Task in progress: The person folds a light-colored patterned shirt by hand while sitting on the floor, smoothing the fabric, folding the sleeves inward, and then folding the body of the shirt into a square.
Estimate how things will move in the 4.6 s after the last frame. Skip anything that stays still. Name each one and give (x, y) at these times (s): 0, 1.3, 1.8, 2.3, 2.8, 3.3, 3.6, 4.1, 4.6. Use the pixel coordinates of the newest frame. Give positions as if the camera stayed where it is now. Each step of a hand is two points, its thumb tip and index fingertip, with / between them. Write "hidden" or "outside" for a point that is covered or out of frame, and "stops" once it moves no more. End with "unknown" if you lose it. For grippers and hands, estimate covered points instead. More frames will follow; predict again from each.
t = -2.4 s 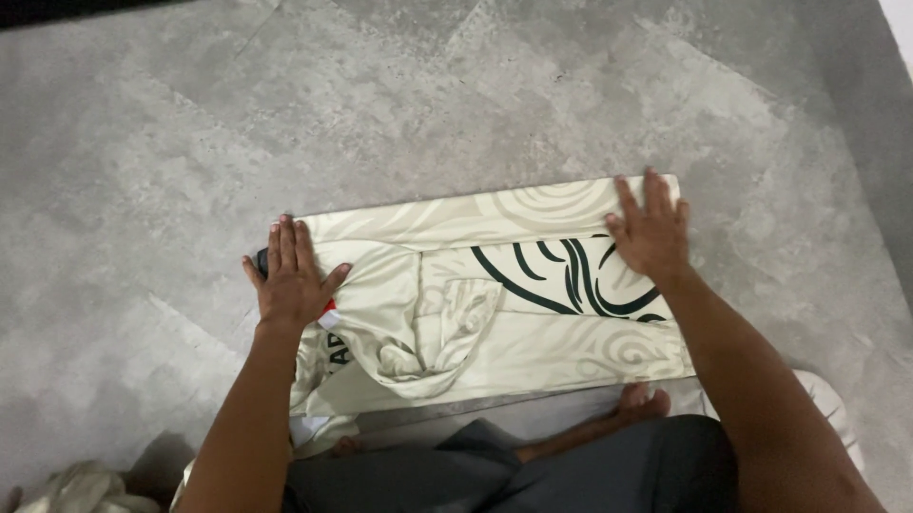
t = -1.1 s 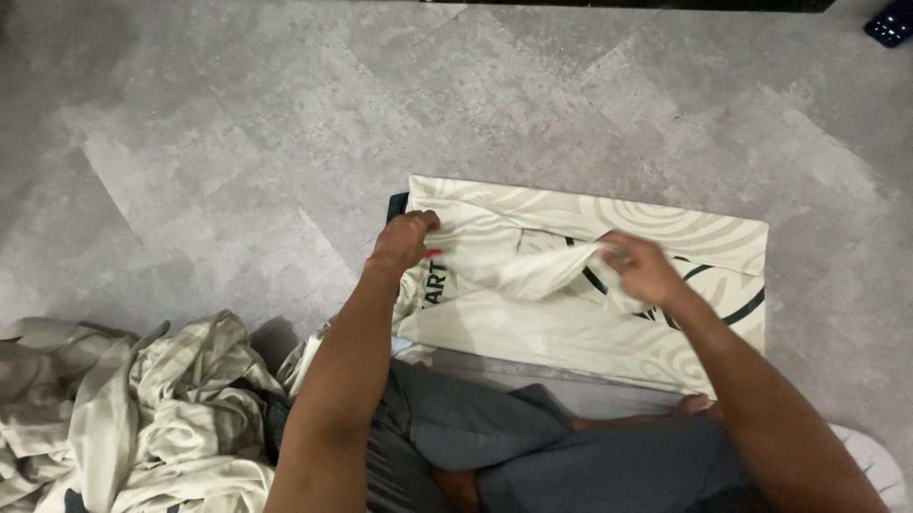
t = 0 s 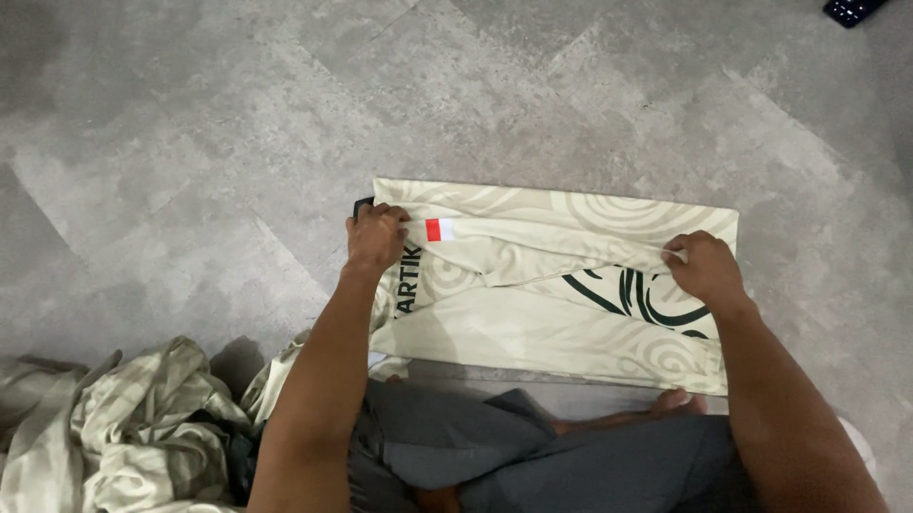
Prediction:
left hand: (401, 233)/(404, 224) (370, 221)/(386, 188) (402, 215)/(402, 186) (437, 228)/(416, 187) (451, 226)/(421, 187) (472, 225)/(438, 185) (471, 227)/(436, 187) (470, 226)/(423, 180) (456, 221)/(421, 178)
right hand: (666, 254)/(666, 247) (708, 236)/(700, 216) (702, 236)/(706, 214) (709, 238)/(714, 216) (703, 247)/(717, 222) (577, 247)/(579, 211) (626, 239)/(637, 207) (662, 237)/(690, 209) (660, 238)/(691, 210)

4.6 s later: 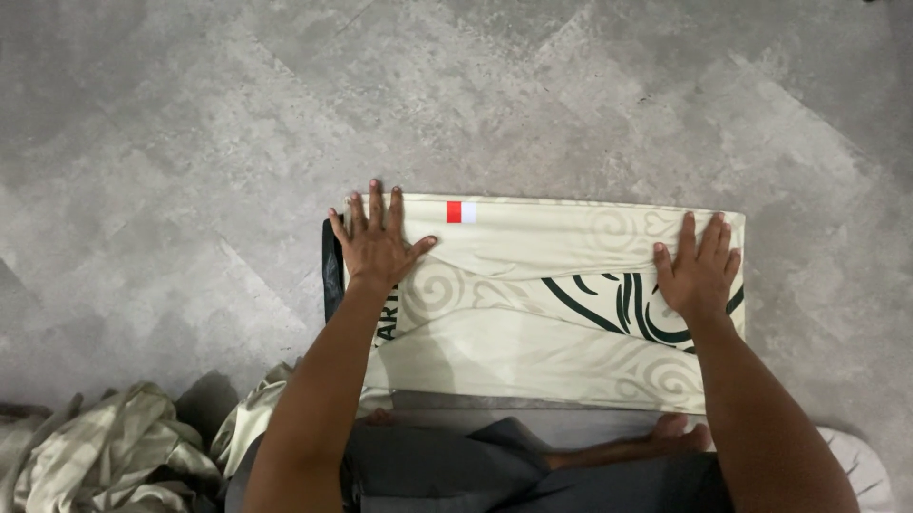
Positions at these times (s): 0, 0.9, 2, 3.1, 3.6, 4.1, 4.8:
cream patterned polo shirt with dark collar: (542, 299) (543, 305) (541, 304) (532, 291) (548, 291) (536, 287) (524, 289)
left hand: (435, 238)/(395, 191) (474, 244)/(451, 184) (721, 238)/(741, 239) (659, 220)/(674, 217) (740, 289)/(740, 232) (724, 286)/(731, 232) (686, 241)/(686, 238)
right hand: (657, 248)/(691, 216) (731, 257)/(763, 233) (709, 372)/(735, 372) (703, 364)/(704, 356) (725, 371)/(733, 344) (684, 367)/(692, 339) (738, 365)/(744, 346)

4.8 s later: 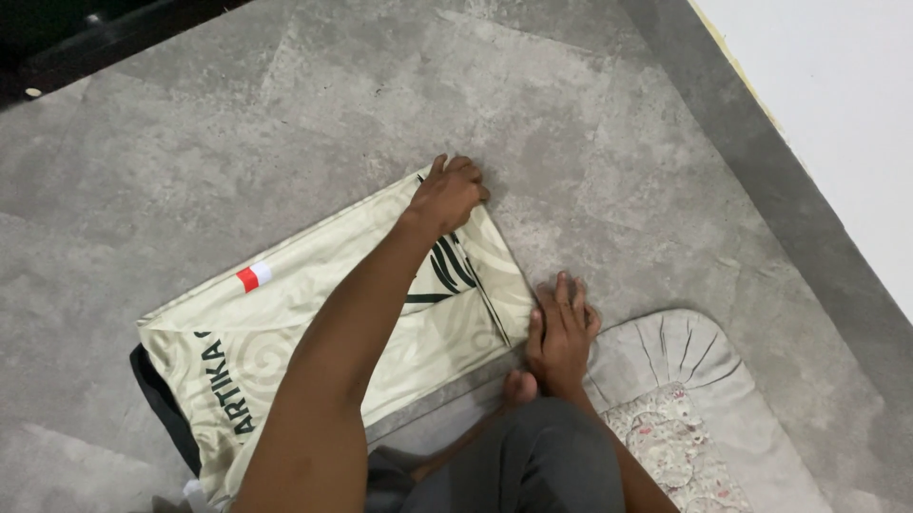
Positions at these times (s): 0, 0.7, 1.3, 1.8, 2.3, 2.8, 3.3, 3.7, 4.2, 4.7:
cream patterned polo shirt with dark collar: (331, 328) (331, 326) (356, 311) (336, 321) (306, 342) (304, 342) (297, 346) (310, 321) (295, 327) (279, 335)
left hand: (478, 204)/(479, 201) (461, 212)/(469, 203) (478, 189)/(483, 182) (407, 192)/(406, 197) (257, 294)/(262, 298) (238, 310)/(212, 297) (222, 309)/(202, 300) (234, 302)/(220, 294) (209, 306)/(199, 294) (184, 322)/(181, 305)
right hand: (536, 310)/(539, 287) (514, 311)/(526, 305) (547, 297)/(558, 288) (494, 306)/(482, 299) (333, 390)/(320, 391) (311, 445)/(299, 433) (298, 459)/(276, 446) (324, 442)/(300, 420) (274, 453)/(243, 454) (270, 459)/(245, 451)

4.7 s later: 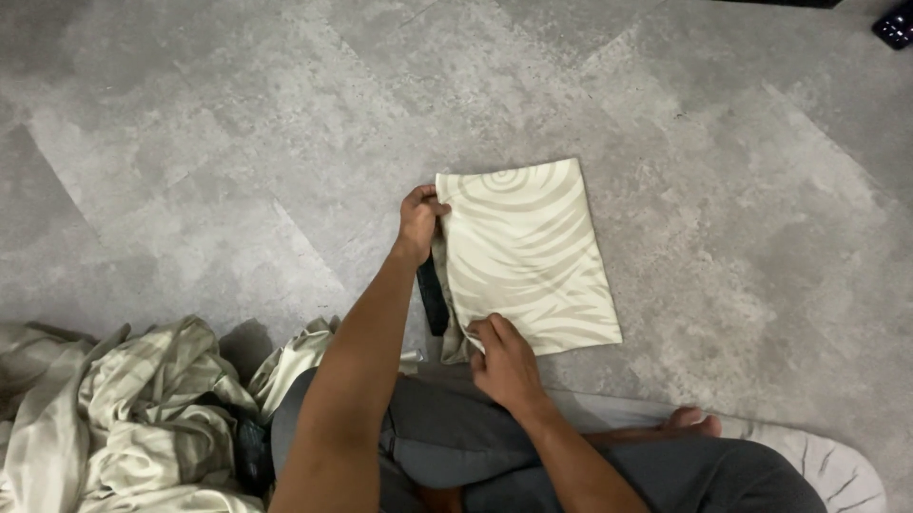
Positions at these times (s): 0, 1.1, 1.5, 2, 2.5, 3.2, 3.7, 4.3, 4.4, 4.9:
cream patterned polo shirt with dark collar: (522, 258) (492, 256) (491, 258) (516, 239) (510, 243) (509, 243) (510, 244) (518, 243) stops
left hand: (451, 204)/(448, 190) (405, 221)/(404, 202) (400, 216)/(401, 203) (429, 205)/(428, 201) (410, 209)/(409, 197) (411, 202)/(402, 197) (407, 202)/(392, 199) (423, 212)/(424, 201) (423, 215)/(415, 214) (462, 267)/(427, 250)
right hand: (479, 348)/(469, 330) (450, 352)/(452, 364) (449, 359)/(457, 365) (476, 348)/(471, 349) (480, 350)/(476, 347) (480, 371)/(471, 362) (483, 351)/(483, 344) (477, 360)/(469, 328) (482, 357)/(481, 321) (487, 358)/(490, 309)

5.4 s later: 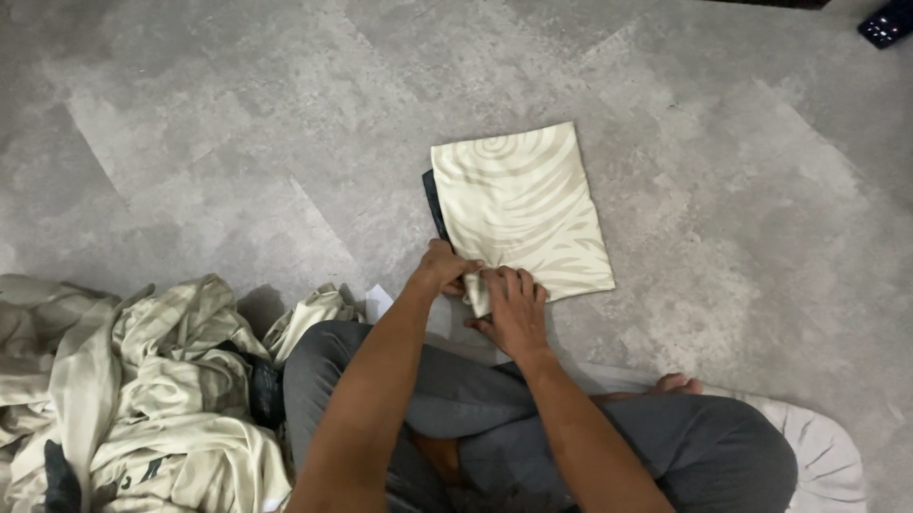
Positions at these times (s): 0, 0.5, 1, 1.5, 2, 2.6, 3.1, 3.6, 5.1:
cream patterned polo shirt with dark collar: (519, 217) (527, 206) (529, 218) (537, 226) (546, 235) (532, 249) (515, 271) (525, 245) (518, 247)
left hand: (489, 265)/(443, 247) (502, 247)/(478, 245) (426, 238)/(441, 195) (427, 240)/(449, 215) (454, 238)/(468, 228) (446, 195)/(444, 197) (451, 205)/(441, 204) (467, 217)/(445, 196) (453, 253)/(430, 230)
right hand: (475, 323)/(483, 274) (520, 277)/(525, 257) (548, 275)/(554, 258) (565, 270)/(569, 264) (592, 265)/(581, 262) (581, 273)/(569, 276) (587, 261)/(581, 263) (598, 243)/(642, 241) (577, 289)/(619, 267)

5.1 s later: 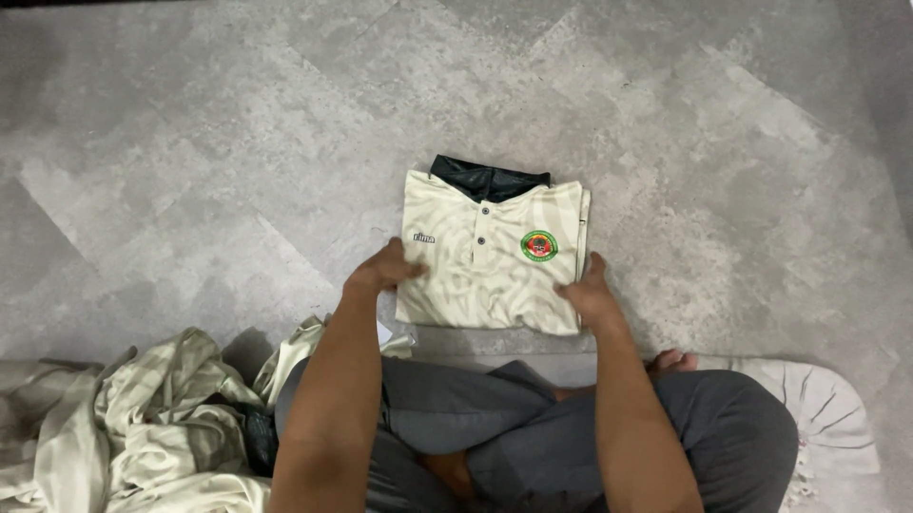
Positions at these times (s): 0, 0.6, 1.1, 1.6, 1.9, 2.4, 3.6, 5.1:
cream patterned polo shirt with dark collar: (491, 251) (492, 260) (495, 260) (497, 256) (498, 257) (498, 255) (505, 273) (504, 270)
left hand: (426, 267)/(402, 247) (409, 218)/(397, 215) (419, 199)/(414, 198) (420, 200)/(418, 197) (425, 196)/(414, 195) (484, 243)/(464, 201) (469, 226)/(466, 191) (484, 230)/(464, 192)
right hand: (555, 284)/(594, 255) (584, 233)/(589, 225) (573, 209)/(590, 188) (586, 208)/(584, 191) (584, 214)/(593, 192) (518, 243)/(533, 208) (538, 220)/(543, 187) (501, 235)/(517, 200)

